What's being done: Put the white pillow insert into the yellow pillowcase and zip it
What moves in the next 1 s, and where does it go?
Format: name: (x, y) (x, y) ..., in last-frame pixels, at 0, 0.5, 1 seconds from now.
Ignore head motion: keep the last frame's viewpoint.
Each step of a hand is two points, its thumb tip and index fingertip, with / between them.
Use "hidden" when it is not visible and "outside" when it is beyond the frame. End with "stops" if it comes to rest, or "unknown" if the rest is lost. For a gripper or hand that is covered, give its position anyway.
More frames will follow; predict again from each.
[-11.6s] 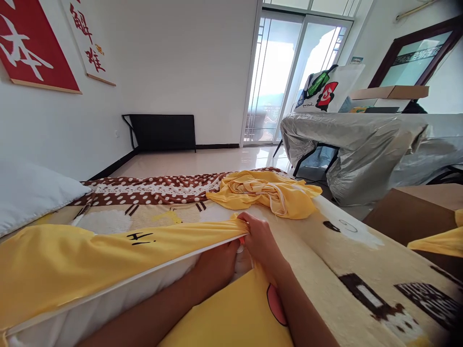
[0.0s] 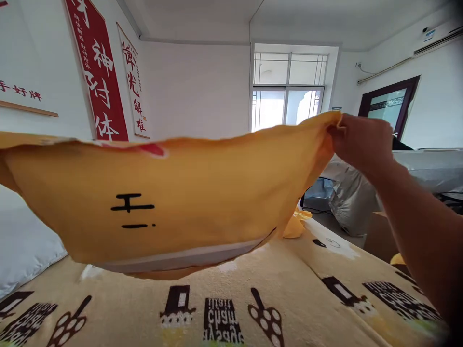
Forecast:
yellow cartoon pillowcase: (166, 200) (153, 219) (159, 254)
white pillow insert: (177, 258) (163, 285) (171, 317)
right hand: (318, 141)/(320, 149) (297, 157)/(297, 160) (250, 158)/(256, 164)

